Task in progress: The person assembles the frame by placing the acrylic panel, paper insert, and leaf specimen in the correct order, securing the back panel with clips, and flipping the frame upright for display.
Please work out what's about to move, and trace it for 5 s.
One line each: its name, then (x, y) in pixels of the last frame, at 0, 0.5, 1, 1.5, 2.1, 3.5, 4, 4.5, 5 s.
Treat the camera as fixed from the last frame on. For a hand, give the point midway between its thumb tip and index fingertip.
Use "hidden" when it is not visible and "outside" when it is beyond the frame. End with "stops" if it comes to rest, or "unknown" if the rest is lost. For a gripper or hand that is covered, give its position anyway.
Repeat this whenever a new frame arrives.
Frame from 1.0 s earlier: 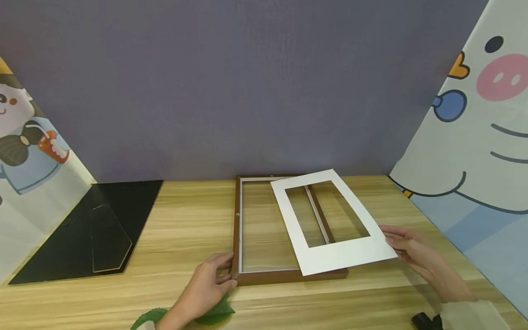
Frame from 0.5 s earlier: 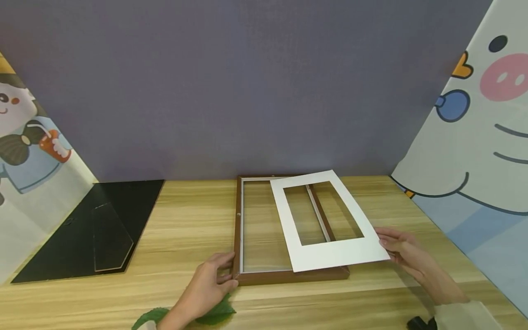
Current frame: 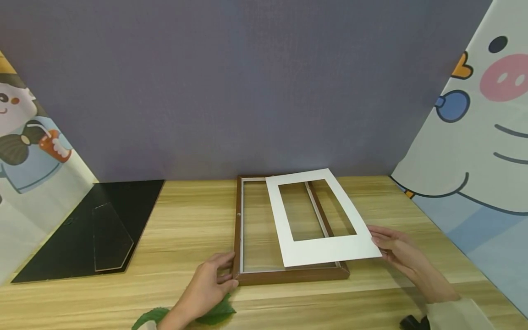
white paper mat insert: (318, 212) (309, 212) (301, 212) (295, 211) (289, 212) (283, 215) stops
right hand: (369, 234) (360, 232) (355, 231) (348, 230) (341, 231) (333, 235) stops

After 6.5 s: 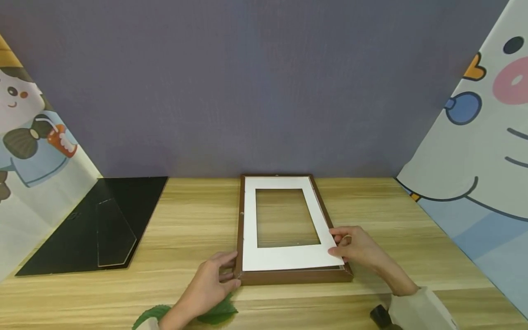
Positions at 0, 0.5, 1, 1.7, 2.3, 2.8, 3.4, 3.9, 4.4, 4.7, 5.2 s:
right hand: (332, 243) (331, 245) (330, 248) (331, 236) (333, 223) (332, 216) (329, 213) stops

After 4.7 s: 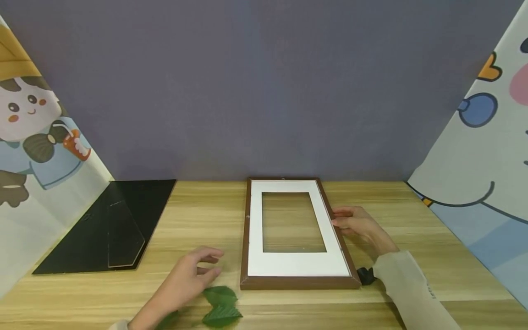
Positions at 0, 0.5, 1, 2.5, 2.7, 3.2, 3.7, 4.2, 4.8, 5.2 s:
green leaf: (169, 320) (169, 320) (169, 320) (169, 320) (169, 320) (171, 312) hidden hidden (173, 313) (193, 291)
left hand: (224, 265) (202, 269) (174, 280) (188, 319) (188, 322) (188, 320) (190, 308) (194, 295) (205, 281) (213, 268)

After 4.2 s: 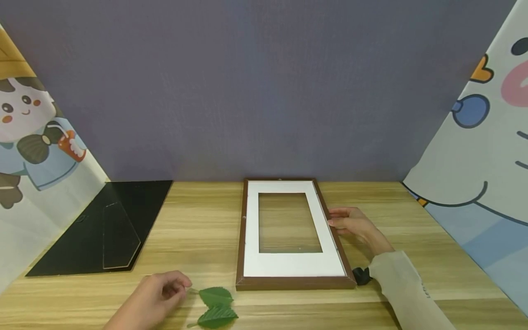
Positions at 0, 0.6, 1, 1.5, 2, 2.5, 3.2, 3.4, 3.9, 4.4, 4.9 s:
green leaf: hidden (167, 314) (187, 293) (196, 279) (210, 270) (220, 263) (232, 257) (237, 254) (251, 251) (267, 241) (274, 232)
left hand: (190, 296) (201, 282) (209, 269) (215, 253) (220, 246) (225, 239) (233, 234) (237, 234) (249, 230) (255, 227) (261, 223)

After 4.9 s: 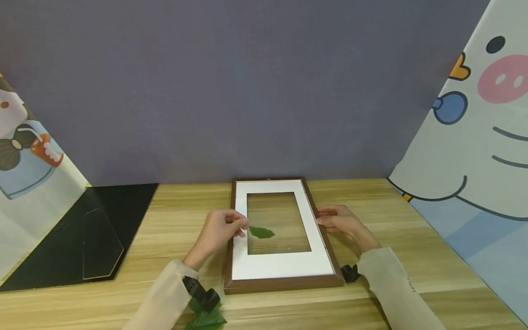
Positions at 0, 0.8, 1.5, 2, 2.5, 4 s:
green leaf: (262, 233) (270, 230) (277, 228) (283, 228) (287, 229) (290, 236)
left hand: (249, 224) (258, 221) (266, 218) (274, 218) (277, 222) (275, 238)

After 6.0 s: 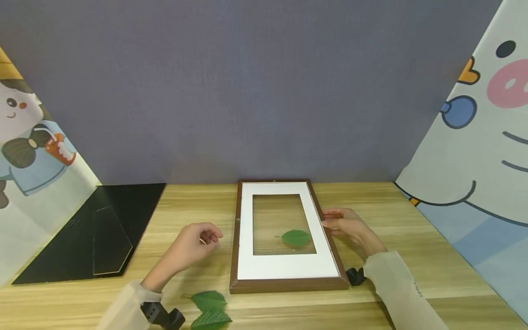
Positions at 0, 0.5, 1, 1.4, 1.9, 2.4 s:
left hand: (221, 244) (205, 260) (193, 284) (190, 295) (193, 301) (189, 301)

